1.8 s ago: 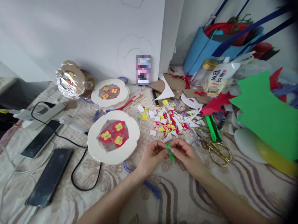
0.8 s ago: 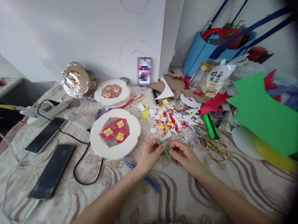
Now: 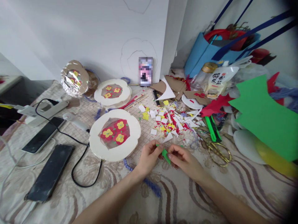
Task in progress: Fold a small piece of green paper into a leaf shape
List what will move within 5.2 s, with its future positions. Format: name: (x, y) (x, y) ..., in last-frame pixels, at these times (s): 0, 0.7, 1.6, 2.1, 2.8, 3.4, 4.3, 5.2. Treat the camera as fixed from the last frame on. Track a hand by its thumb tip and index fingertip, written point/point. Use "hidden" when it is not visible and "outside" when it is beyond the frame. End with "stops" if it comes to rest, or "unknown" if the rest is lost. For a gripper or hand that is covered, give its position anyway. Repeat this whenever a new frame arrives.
small green paper piece: (165, 154) (165, 154) (165, 155) (164, 156) (166, 148) (164, 147) (163, 145) (160, 144)
right hand: (167, 154)/(171, 159) (167, 154)/(171, 159) (166, 155)/(171, 160) (166, 156)/(171, 160) (171, 147)/(171, 155) (171, 151)/(168, 148) (170, 152)/(169, 153) (166, 148)/(167, 150)

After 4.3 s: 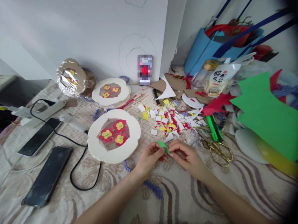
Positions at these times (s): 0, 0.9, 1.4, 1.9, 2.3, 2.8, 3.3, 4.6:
left hand: (167, 148)/(165, 151) (167, 149)/(163, 149) (164, 147)/(162, 150) (163, 147)/(161, 149) (160, 144)/(158, 146) (164, 147)/(160, 148) (166, 150)/(161, 149) (164, 146)/(162, 148)
right hand: (171, 153)/(170, 154) (167, 149)/(168, 151) (167, 150)/(168, 152) (169, 147)/(167, 151) (171, 150)/(166, 148) (169, 150)/(166, 151) (168, 150)/(168, 152) (169, 148)/(169, 150)

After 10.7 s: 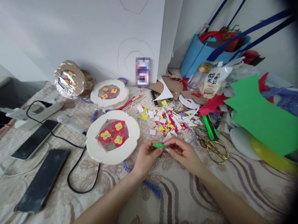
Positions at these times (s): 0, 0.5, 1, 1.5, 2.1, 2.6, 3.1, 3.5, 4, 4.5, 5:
small green paper piece: (160, 146) (161, 147) (162, 147) (163, 147) (165, 148) (167, 150) stops
left hand: (164, 147)/(162, 146) (166, 148)/(162, 150) (165, 148)/(163, 150) (166, 148)/(164, 149) (164, 146)/(164, 149) (164, 146)/(163, 150) (165, 147)/(164, 147) (166, 148)/(164, 150) (166, 148)/(165, 152) stops

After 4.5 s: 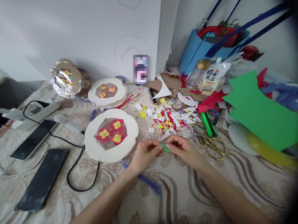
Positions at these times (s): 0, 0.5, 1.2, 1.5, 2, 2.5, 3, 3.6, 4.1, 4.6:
right hand: (166, 145)/(167, 148) (166, 144)/(167, 148) (165, 145)/(168, 149) (165, 146)/(167, 150) (165, 145)/(167, 150) (165, 144)/(166, 149) (172, 149)/(169, 149) (168, 148)/(167, 149) (167, 148)/(167, 149) (170, 144)/(167, 146)

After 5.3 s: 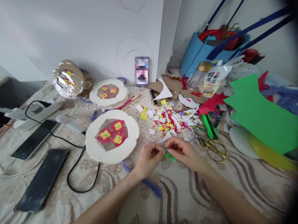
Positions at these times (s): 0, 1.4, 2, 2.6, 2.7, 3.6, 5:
small green paper piece: (169, 155) (167, 151) (166, 151) (165, 148) (165, 148) (164, 147) (162, 146)
left hand: (167, 151)/(163, 155) (164, 148)/(161, 151) (163, 145)/(162, 151) (165, 148)/(162, 146) (164, 148)/(161, 146) (164, 147)/(161, 147) (165, 150)/(160, 147)
right hand: (168, 150)/(168, 150) (166, 146)/(166, 145) stops

